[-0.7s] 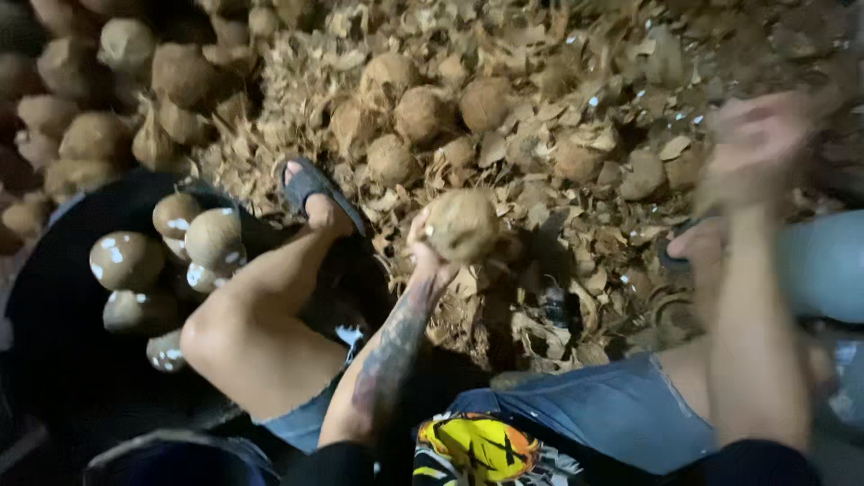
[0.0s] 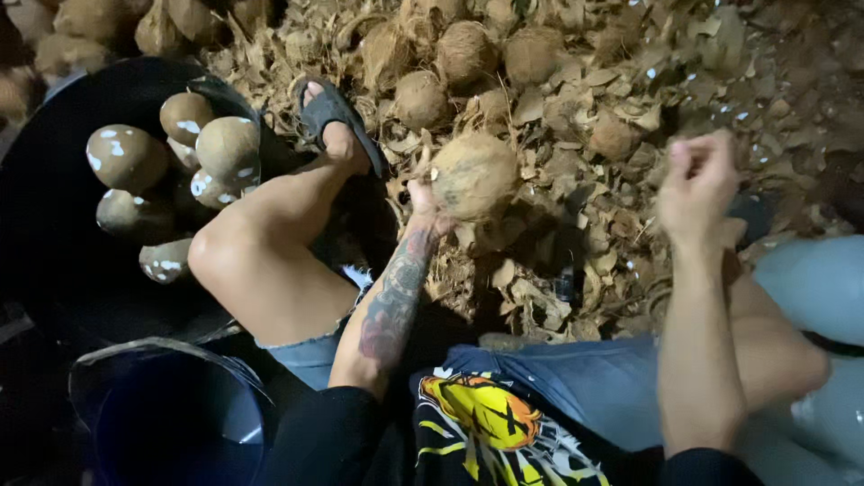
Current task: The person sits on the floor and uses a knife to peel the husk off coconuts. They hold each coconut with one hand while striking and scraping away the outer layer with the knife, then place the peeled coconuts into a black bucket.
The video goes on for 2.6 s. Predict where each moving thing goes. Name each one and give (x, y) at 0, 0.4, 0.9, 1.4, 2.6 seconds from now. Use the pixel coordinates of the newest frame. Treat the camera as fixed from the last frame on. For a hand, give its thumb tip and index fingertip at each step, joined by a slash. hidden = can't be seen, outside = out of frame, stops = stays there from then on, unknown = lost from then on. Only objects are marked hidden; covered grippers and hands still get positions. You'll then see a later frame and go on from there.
fibrous brown coconut: (474, 175) (478, 230) (484, 243) (466, 224) (463, 210)
dark-bladed knife: (568, 257) (568, 257) (568, 257) (568, 257) (579, 217)
tuft of coconut husk fibers: hidden (556, 191) (584, 121) outside hidden
left hand: (430, 162)/(466, 163) (473, 181)/(485, 185) (476, 213)/(501, 209) (440, 195)/(453, 200) (438, 179)/(450, 192)
right hand: (674, 152)/(677, 156) (473, 233)/(465, 204) (610, 91)/(609, 98) (722, 6)/outside (559, 256)/(567, 251)

